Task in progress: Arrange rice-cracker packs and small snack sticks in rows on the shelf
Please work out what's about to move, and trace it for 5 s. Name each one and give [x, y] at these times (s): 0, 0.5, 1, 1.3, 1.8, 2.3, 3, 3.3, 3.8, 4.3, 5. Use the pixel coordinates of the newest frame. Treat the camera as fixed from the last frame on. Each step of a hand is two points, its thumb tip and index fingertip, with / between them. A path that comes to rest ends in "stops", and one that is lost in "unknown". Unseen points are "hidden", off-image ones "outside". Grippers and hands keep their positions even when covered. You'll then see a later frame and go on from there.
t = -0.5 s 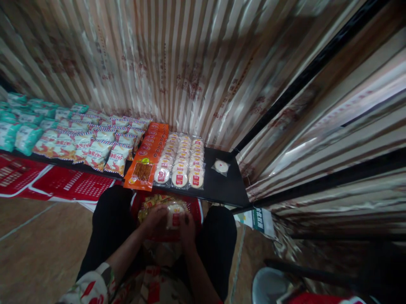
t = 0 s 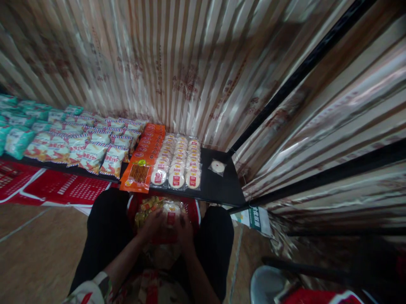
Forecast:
round rice-cracker pack with red label: [171, 215] [170, 209] [166, 202] [164, 198] [162, 189] [163, 187] [176, 184] [178, 183] [176, 182] [177, 180] [178, 178]
left hand: [164, 214]/[167, 215] [161, 207]/[165, 205] [159, 200]/[160, 197] [156, 197]/[157, 192] [154, 186]/[154, 182] [155, 183]/[155, 180] [171, 184]/[170, 176] [176, 189]/[176, 179] [178, 187]/[177, 180] [178, 185]/[178, 178] [179, 182]/[178, 174]
right hand: [178, 216]/[177, 214] [176, 211]/[175, 209] [171, 203]/[170, 201] [170, 200]/[170, 198] [167, 191]/[168, 186] [170, 188]/[171, 182] [182, 188]/[184, 183] [183, 189]/[184, 183] [193, 180]/[192, 172] [191, 175]/[191, 166] [191, 175]/[192, 167]

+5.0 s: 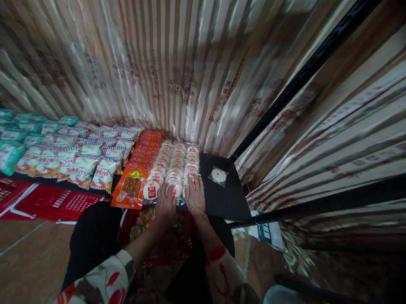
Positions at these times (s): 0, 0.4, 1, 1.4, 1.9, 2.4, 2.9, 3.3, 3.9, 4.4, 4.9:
left hand: [174, 195]/[173, 186] [175, 193]/[173, 184] [175, 192]/[173, 184] [174, 196]/[175, 187] [178, 193]/[176, 179] [176, 193]/[172, 179] [157, 195]/[151, 182] [156, 190]/[154, 176] [157, 190]/[157, 178] [165, 195]/[165, 183] [173, 194]/[174, 181]

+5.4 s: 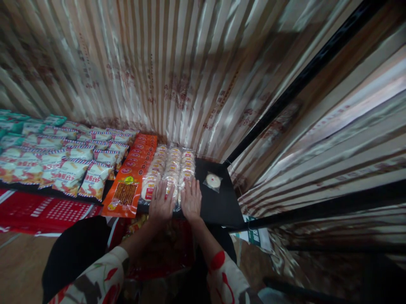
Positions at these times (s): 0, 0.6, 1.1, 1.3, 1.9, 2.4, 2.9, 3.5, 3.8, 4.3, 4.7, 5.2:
left hand: [173, 200]/[174, 186] [174, 200]/[174, 188] [173, 200]/[175, 187] [174, 200]/[175, 187] [178, 185]/[176, 174] [178, 185]/[176, 174] [178, 184]/[176, 174] [172, 172]/[170, 162] [171, 164]/[166, 155] stops
right hand: [185, 191]/[187, 180] [183, 191]/[185, 180] [184, 191]/[185, 181] [185, 191]/[185, 181] [186, 178]/[187, 170] [184, 177]/[186, 169] [184, 177]/[186, 169] [185, 171]/[188, 163] [181, 166]/[184, 158] stops

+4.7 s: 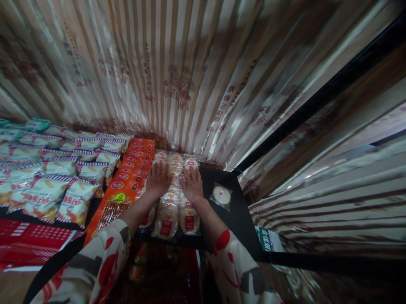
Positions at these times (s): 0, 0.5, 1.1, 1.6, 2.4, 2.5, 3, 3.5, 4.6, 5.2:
left hand: [171, 176]/[166, 165] [171, 175]/[167, 164] [165, 215]/[160, 198] [169, 216]/[162, 198] [168, 217]/[165, 199] [168, 219]/[168, 201] [174, 225]/[175, 207] [172, 225]/[174, 207] [188, 249]/[195, 231] [206, 257]/[211, 239]
right hand: [181, 177]/[184, 169] [183, 176]/[185, 168] [182, 209]/[185, 194] [179, 208]/[182, 194] [175, 210]/[182, 194] [176, 209]/[182, 194] [182, 203]/[185, 190] [181, 203]/[184, 191] [203, 213]/[207, 201] [215, 210]/[217, 201]

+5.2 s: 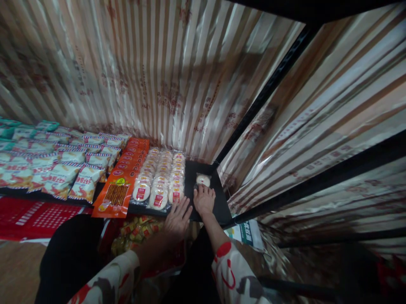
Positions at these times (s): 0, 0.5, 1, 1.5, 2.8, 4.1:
round rice cracker in clear wrapper: [203, 182] [200, 190] [198, 206] [192, 215] [172, 232] [156, 236]
left hand: [189, 220]/[193, 208] [185, 223]/[191, 211] [186, 225]/[191, 215] [183, 233]/[187, 221] [160, 236]/[167, 235] [149, 232]/[151, 233]
right hand: [197, 190]/[199, 184] [196, 193]/[198, 190] [194, 212]/[196, 201] [194, 224]/[191, 210] [171, 245]/[168, 231] [159, 234]/[162, 232]

